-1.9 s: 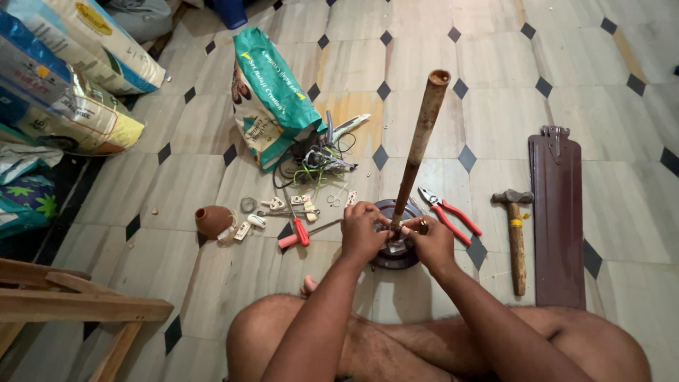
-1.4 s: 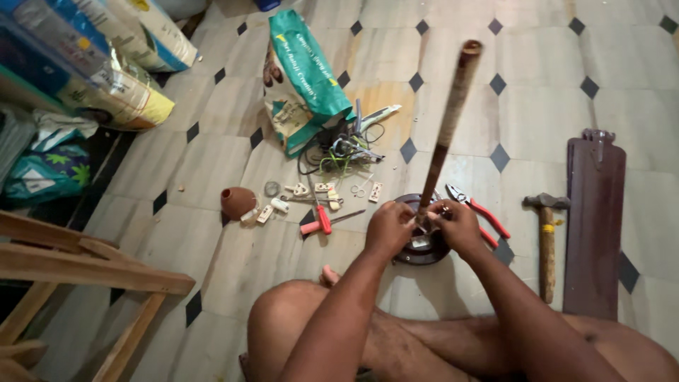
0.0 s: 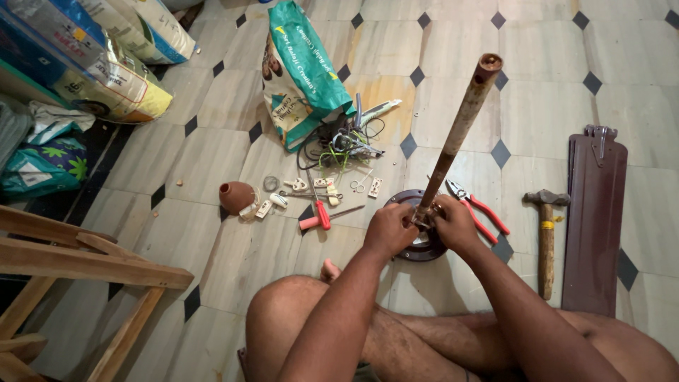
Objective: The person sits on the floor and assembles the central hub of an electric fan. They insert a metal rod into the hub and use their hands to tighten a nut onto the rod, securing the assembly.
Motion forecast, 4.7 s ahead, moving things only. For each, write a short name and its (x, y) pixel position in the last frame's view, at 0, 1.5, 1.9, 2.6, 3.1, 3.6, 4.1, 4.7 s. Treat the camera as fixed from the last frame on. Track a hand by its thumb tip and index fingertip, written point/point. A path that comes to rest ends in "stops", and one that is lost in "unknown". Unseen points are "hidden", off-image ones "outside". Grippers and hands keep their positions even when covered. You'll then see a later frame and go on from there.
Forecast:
rusty metal rod: (457, 134) (441, 134) (438, 135) (428, 130) (431, 130) (417, 131) (414, 132) (399, 127)
left hand: (412, 225)/(409, 219) (407, 222)/(409, 210) (406, 219)/(408, 216) (406, 215)/(404, 210) (398, 207)/(399, 193) (418, 214)/(408, 206) (414, 219)/(398, 203) (418, 214)/(416, 206)
right hand: (432, 215)/(430, 205) (447, 214)/(444, 207) (440, 222)/(440, 217) (433, 229)/(444, 227) (446, 210)/(451, 212) (429, 225)/(433, 220) (442, 213)/(441, 202) (435, 209)/(433, 205)

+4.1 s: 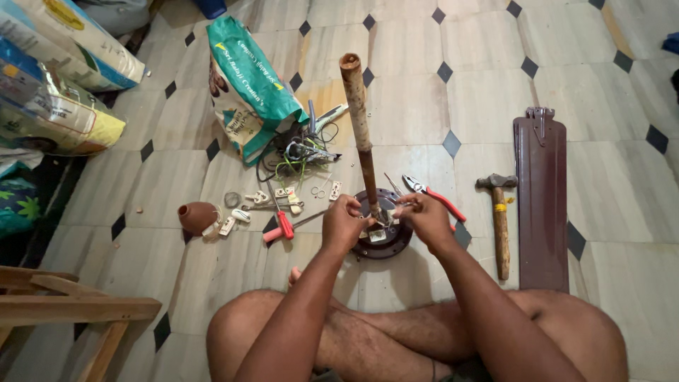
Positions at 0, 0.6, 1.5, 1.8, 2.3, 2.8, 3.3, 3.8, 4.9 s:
rusty metal rod: (363, 138) (347, 135) (340, 139) (347, 137) (361, 135) (349, 138) (374, 129) (384, 131) (391, 133)
left hand: (373, 222)/(357, 208) (373, 217)/(370, 209) stops
right hand: (398, 213)/(397, 203) (392, 210)/(391, 206) (388, 213)/(388, 211) (384, 212)/(388, 209) (389, 211)/(384, 205) (384, 214)/(381, 208) (381, 205)/(382, 201) (385, 208)/(388, 204) (400, 219)/(405, 215)

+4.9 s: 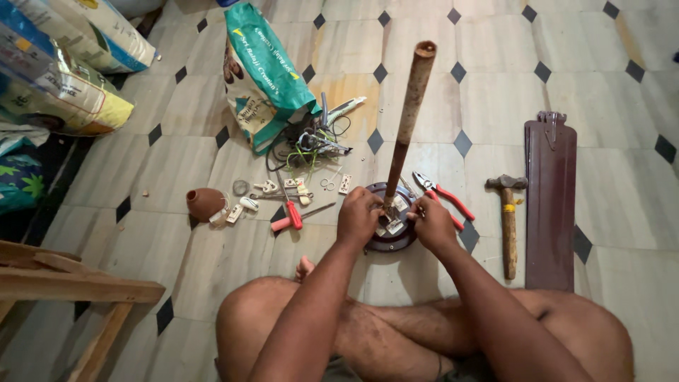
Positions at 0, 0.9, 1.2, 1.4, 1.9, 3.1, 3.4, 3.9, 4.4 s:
rusty metal rod: (406, 127) (426, 119) (402, 135) (415, 131) (402, 120) (395, 124) (400, 123) (414, 119) (396, 129)
left hand: (379, 210)/(379, 202) (384, 208)/(382, 205) (382, 211)/(383, 203) (383, 212)/(382, 207) (359, 196)/(355, 191) (371, 212)/(366, 206) (373, 213)/(373, 213) (375, 213)/(372, 213) (377, 210)/(370, 208)
right hand: (410, 214)/(415, 211) (399, 216)/(406, 213) (397, 219)/(405, 217) (397, 220)/(404, 219) (409, 212)/(412, 213) (395, 215)/(398, 199) (390, 209)/(389, 195) stops

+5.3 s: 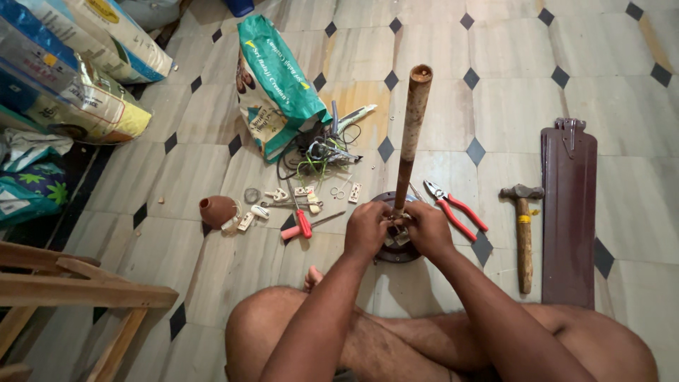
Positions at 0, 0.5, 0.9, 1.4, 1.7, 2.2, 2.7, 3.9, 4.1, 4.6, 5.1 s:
left hand: (388, 222)/(387, 211) (398, 220)/(388, 206) (364, 205)/(365, 196) (384, 229)/(378, 221) (373, 217)/(372, 217) (385, 215)/(383, 206) (384, 217)/(386, 210) stops

